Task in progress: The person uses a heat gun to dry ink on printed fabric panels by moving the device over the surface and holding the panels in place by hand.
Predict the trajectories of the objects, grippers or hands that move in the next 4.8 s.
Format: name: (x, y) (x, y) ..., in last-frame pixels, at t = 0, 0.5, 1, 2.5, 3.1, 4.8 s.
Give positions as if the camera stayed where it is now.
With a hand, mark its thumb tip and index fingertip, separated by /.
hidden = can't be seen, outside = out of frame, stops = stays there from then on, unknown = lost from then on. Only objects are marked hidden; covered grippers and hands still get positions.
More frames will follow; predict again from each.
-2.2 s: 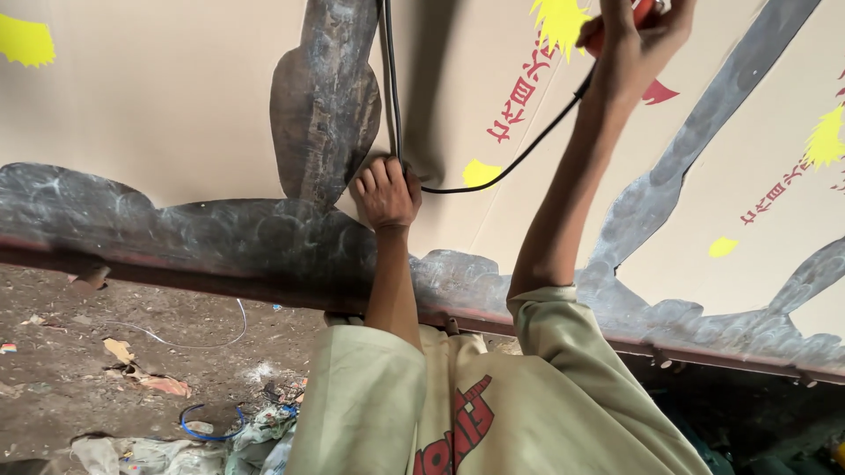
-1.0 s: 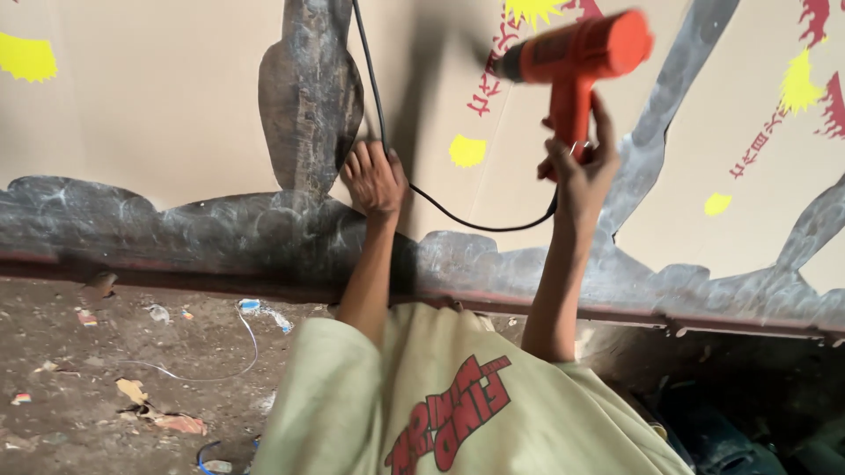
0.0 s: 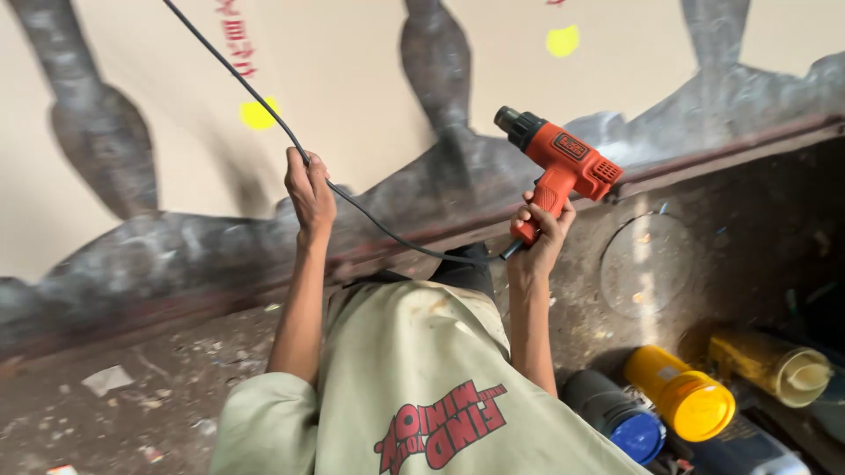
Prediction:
orange heat gun with black cord: (561, 164) (479, 33) outside outside outside hidden
left hand: (314, 158)/(317, 166) (286, 128)/(286, 134) (308, 156)/(303, 162) (190, 80)/(222, 94) (225, 85)/(249, 104) (282, 115)/(284, 123)
right hand: (537, 209)/(559, 192) (461, 96)/(487, 56) (430, 77)/(443, 11) (494, 5)/outside (502, 16)/outside unknown

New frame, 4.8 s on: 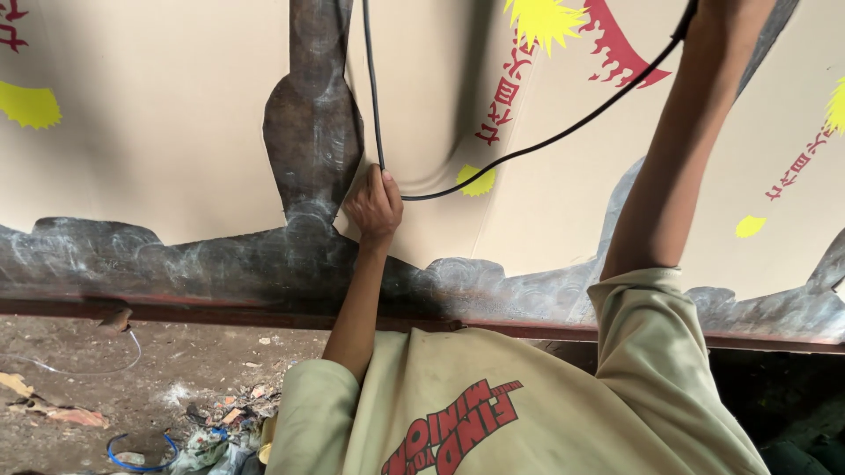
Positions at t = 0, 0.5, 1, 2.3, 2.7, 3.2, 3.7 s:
orange heat gun with black cord: hidden (656, 41) (631, 238) (581, 84) (582, 74) (630, 80) (637, 56)
left hand: (385, 170)/(382, 175) (367, 176)/(375, 192) (371, 188)/(381, 207) (371, 152)/(379, 166) (401, 174)/(403, 184) (422, 155)/(416, 160) (388, 173)/(379, 177)

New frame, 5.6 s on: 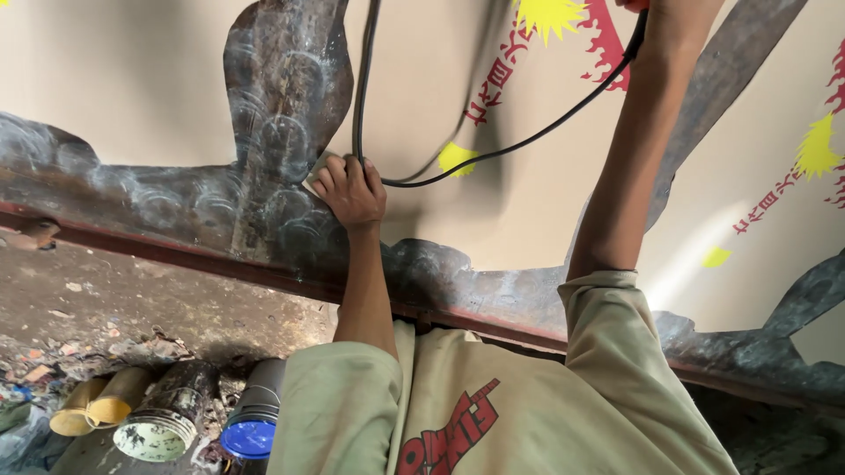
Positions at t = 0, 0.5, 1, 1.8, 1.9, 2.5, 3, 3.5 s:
orange heat gun with black cord: hidden hidden (646, 77) (686, 266) (668, 249) (577, 208) (617, 176) (603, 223)
left hand: (365, 162)/(357, 169) (364, 161)/(357, 166) (364, 169)/(353, 168) (421, 203)/(414, 210) (420, 202)/(412, 211) (422, 189)/(414, 188) stops

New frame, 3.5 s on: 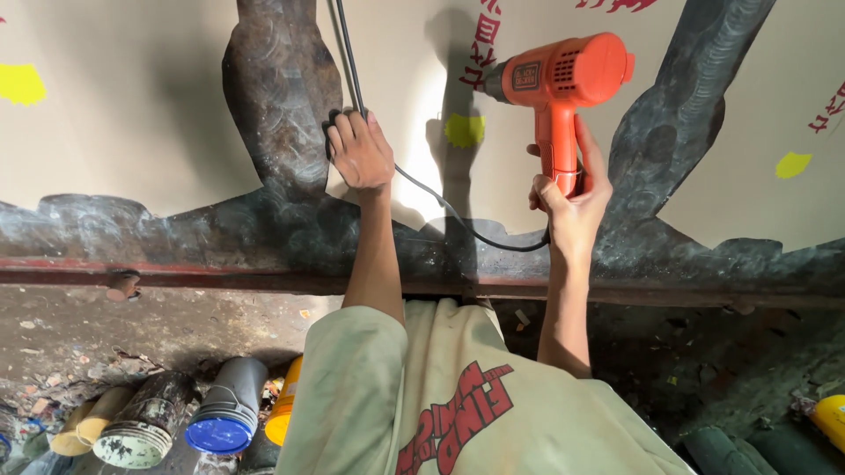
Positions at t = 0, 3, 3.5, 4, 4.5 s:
orange heat gun with black cord: (557, 92) outside (688, 176) (817, 273) (772, 228)
left hand: (371, 114)/(362, 118) (376, 110)/(367, 119) (396, 148)/(388, 140) (519, 233)/(514, 234) (557, 249)/(547, 246)
right hand: (545, 176)/(578, 111) outside (663, 243)/(694, 201) (769, 304)/(813, 287) (740, 269)/(777, 233)

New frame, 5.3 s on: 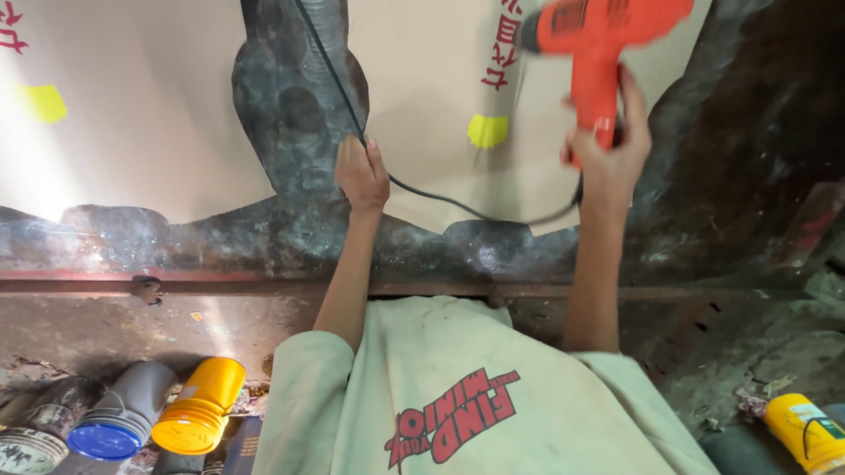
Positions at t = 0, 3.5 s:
orange heat gun with black cord: (597, 40) outside
left hand: (372, 139)/(368, 151) (376, 120)/(366, 133)
right hand: (579, 132)/(619, 63) outside

